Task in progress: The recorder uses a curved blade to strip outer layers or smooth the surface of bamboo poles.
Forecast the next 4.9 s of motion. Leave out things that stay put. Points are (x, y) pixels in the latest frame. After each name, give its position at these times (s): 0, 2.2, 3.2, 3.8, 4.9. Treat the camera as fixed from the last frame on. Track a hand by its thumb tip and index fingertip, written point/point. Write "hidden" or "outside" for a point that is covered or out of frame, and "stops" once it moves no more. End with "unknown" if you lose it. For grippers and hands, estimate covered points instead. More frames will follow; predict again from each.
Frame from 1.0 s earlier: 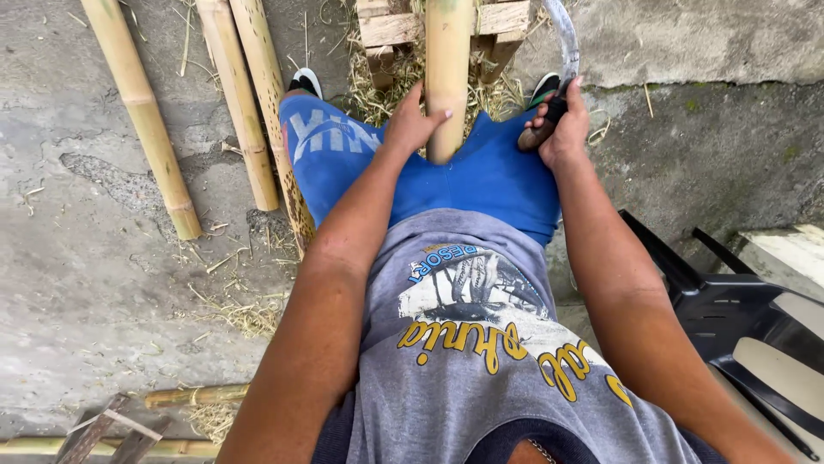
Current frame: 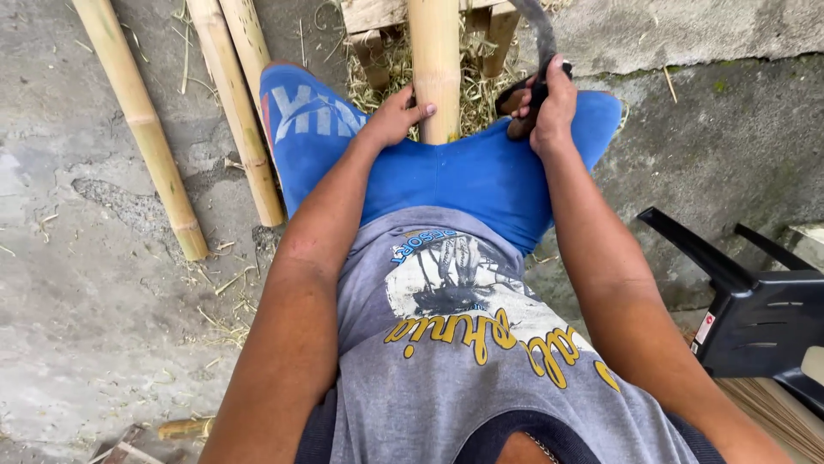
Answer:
curved blade with dark handle: (546, 58) outside outside (479, 32) (482, 2)
short bamboo pole with dark green blotch: (435, 45) (461, 77) stops
right hand: (563, 55)/(534, 81) outside outside (492, 35)/(506, 50) (493, 6)/(511, 24)

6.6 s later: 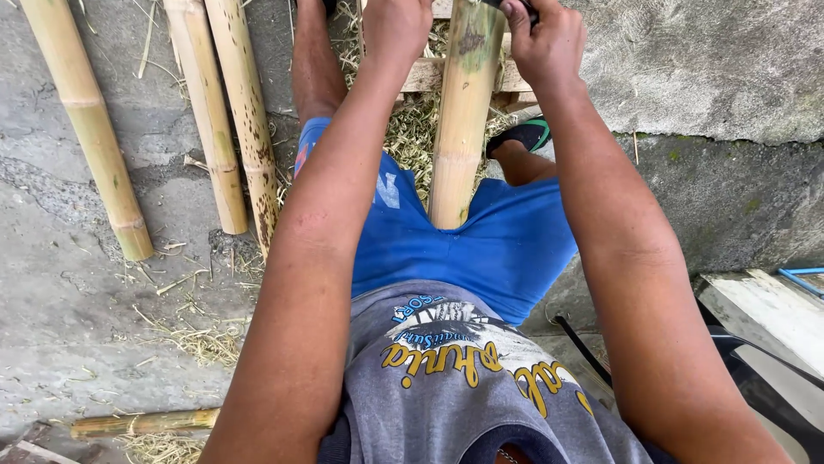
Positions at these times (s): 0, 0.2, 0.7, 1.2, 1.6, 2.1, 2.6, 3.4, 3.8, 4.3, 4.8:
curved blade with dark handle: (507, 3) (496, 14) (482, 69) (490, 13) (477, 106) (496, 10) (480, 54) (483, 23) (476, 77) (487, 12) (480, 45)
left hand: outside (425, 2)/(417, 6) (427, 59)/(421, 58) (433, 3)/(423, 3) (419, 100)/(415, 103) (435, 9)/(432, 5) (426, 47)/(420, 46) (429, 8)/(424, 4) (424, 73)/(421, 74) (432, 3)/(425, 5) (428, 39)/(423, 36)
right hand: (504, 4)/(516, 11) (504, 19)/(514, 24) (487, 73)/(506, 85) (498, 22)/(518, 34) (483, 102)/(502, 111) (504, 18)/(526, 27) (484, 61)/(506, 71) (489, 31)/(508, 47) (484, 84)/(495, 94) (494, 19)/(507, 38) (486, 52)/(499, 66)

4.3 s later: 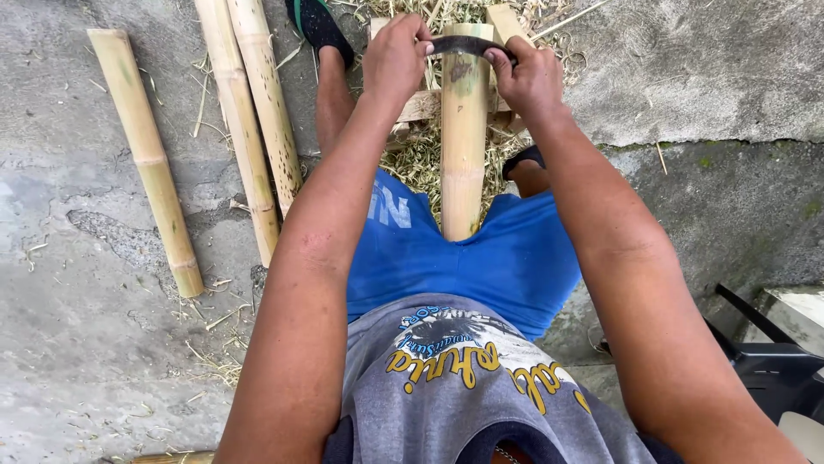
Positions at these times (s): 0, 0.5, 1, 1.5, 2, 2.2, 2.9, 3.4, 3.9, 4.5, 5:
curved blade with dark handle: (480, 46) (476, 76) (484, 53) (477, 106) (485, 55) (484, 59) (473, 83) (477, 60) (487, 50) (475, 110) (484, 44)
left hand: (429, 45)/(423, 47) (428, 75)/(423, 74) (433, 40)/(428, 42) (428, 109)/(424, 108) (426, 44)/(427, 41) (424, 48)/(425, 45) (422, 86)/(418, 87) (431, 57)/(426, 58) (439, 46)/(432, 47) (431, 106)/(425, 104) (434, 42)/(426, 41)
right hand: (488, 52)/(502, 67) (483, 81)/(497, 92) (490, 56)/(504, 70) (482, 109)/(493, 115) (489, 61)/(497, 76) (489, 62)/(497, 74) (478, 89)/(492, 99) (490, 63)/(499, 79) (495, 57)/(503, 72) (486, 107)/(500, 114) (490, 50)/(510, 64)

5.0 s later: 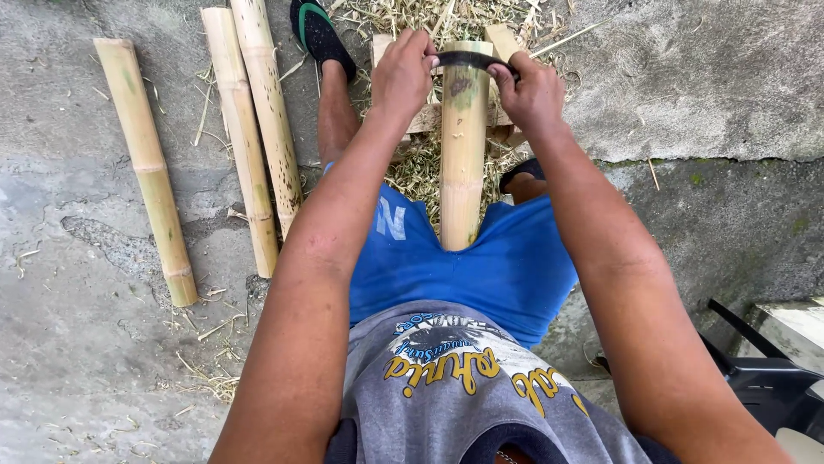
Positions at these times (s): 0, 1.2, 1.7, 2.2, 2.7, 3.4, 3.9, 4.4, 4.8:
curved blade with dark handle: (483, 61) (472, 120) (485, 46) (472, 157) (466, 128) (486, 25) (480, 119) (467, 180) (477, 108)
left hand: (435, 57)/(427, 56) (430, 119)/(424, 116) (440, 42)/(431, 46) (427, 158)/(421, 156) (420, 129)/(416, 127) (436, 23)/(431, 20) (438, 117)/(432, 115) (426, 182)/(423, 180) (437, 100)/(433, 96)
right hand: (489, 67)/(508, 80) (482, 119)/(503, 128) (491, 55)/(507, 71) (480, 157)/(498, 165) (470, 131)/(486, 135) (496, 32)/(501, 27) (487, 121)/(497, 126) (476, 180)/(480, 180) (483, 112)/(487, 120)

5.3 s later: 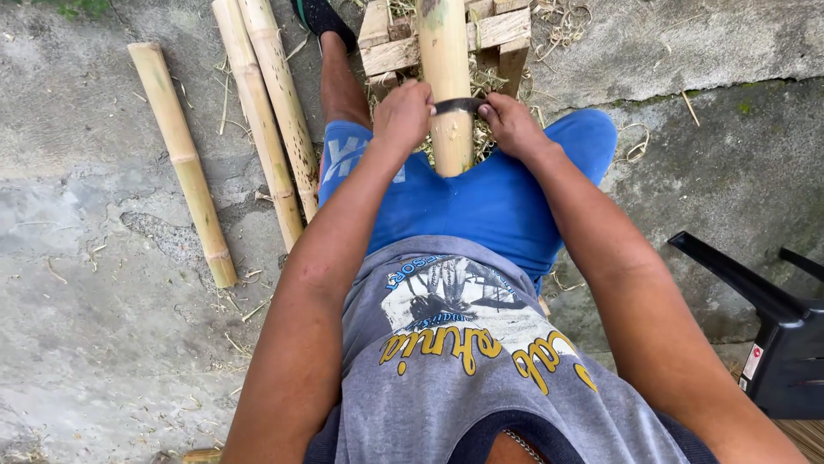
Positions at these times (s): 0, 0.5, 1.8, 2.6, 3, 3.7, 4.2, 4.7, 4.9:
curved blade with dark handle: (471, 104) (509, 56) (515, 36) (469, 15) outside (465, 13) (469, 44) outside outside
short bamboo pole with dark green blotch: (447, 67) (441, 72) (435, 60) (436, 51) stops
left hand: (430, 107)/(426, 105) (439, 128)/(415, 138) (427, 115)/(425, 124) (433, 13)/(424, 15) outside (429, 19)/(419, 21) (436, 47)/(426, 47) outside outside
right hand: (481, 109)/(487, 113) (516, 69)/(507, 88) (523, 60)/(511, 76) (479, 21)/(490, 29) outside (475, 17)/(490, 23) (479, 45)/(491, 51) outside outside

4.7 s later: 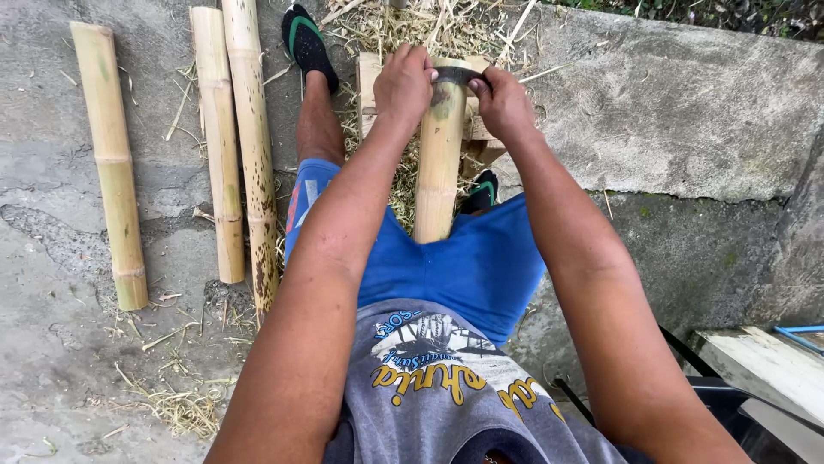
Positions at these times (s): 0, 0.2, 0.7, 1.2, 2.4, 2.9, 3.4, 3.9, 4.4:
curved blade with dark handle: (465, 76) (461, 74) (461, 80) (463, 82) (467, 96) (457, 51) (452, 190) (579, 126) (567, 185)
left hand: (437, 74)/(425, 75) (430, 72)/(422, 69) (436, 74)/(425, 72) (435, 77)/(425, 78) (435, 92)/(426, 95) (428, 49)/(418, 51) (424, 185)/(417, 186) (448, 204)/(410, 174) (442, 187)/(407, 171)
right hand: (471, 84)/(481, 92) (468, 82)/(479, 89) (468, 87)/(481, 97) (470, 89)/(479, 100) (473, 98)/(484, 103) (465, 55)/(477, 69) (458, 193)/(467, 194) (557, 171)/(563, 163) (565, 200)/(560, 211)

